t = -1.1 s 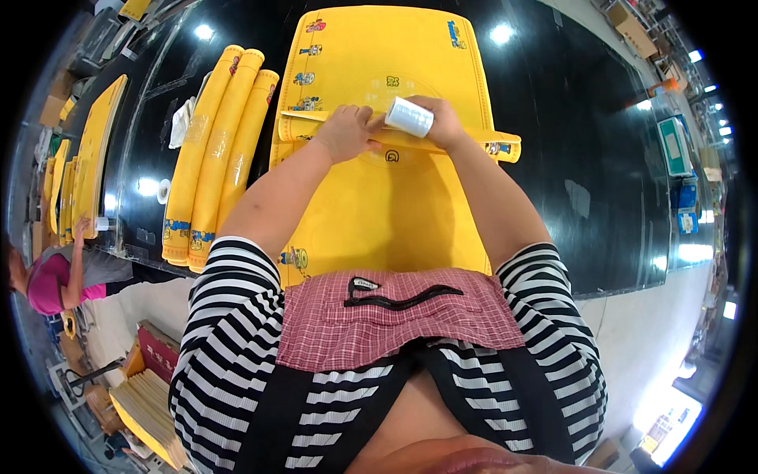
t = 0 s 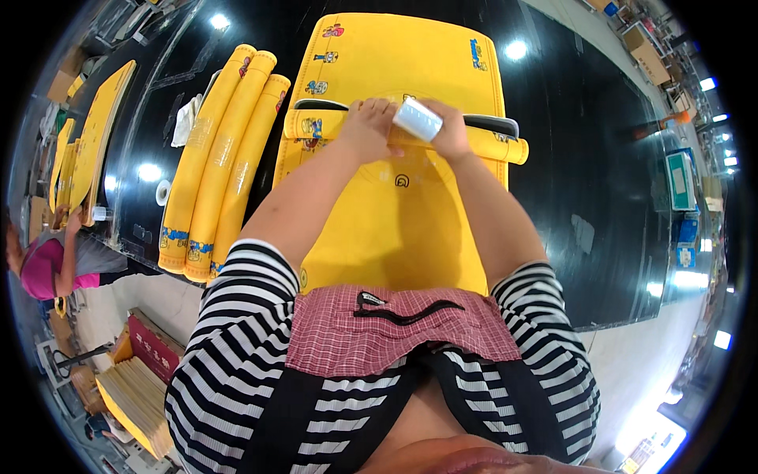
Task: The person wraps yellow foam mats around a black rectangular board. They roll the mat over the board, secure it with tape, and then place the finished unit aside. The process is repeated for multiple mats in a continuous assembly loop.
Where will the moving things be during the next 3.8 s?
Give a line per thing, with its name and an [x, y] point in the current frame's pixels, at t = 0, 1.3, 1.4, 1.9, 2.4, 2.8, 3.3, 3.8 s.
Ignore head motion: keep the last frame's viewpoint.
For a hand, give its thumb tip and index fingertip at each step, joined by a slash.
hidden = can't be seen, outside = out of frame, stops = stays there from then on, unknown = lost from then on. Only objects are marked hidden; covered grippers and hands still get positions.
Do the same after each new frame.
rolled yellow foam mat: [403, 134] [246, 138] [182, 149] [187, 144] [167, 167] stops
roll of clear tape: [417, 118] [550, 246] [547, 239] [547, 235] [543, 237] hidden hidden hidden
left hand: [397, 149]/[393, 105] [255, 187]/[223, 158] [190, 171]/[163, 150] [187, 160]/[174, 141] [293, 252]/[293, 237] [415, 316]/[415, 303] [399, 329]/[395, 316] [381, 361]/[380, 348]
right hand: [418, 121]/[410, 106] [558, 245]/[551, 248] [555, 236]/[547, 238] [555, 235]/[548, 238] [559, 231]/[573, 229] [452, 192]/[451, 171] [392, 195]/[383, 185] [385, 176]/[379, 164]

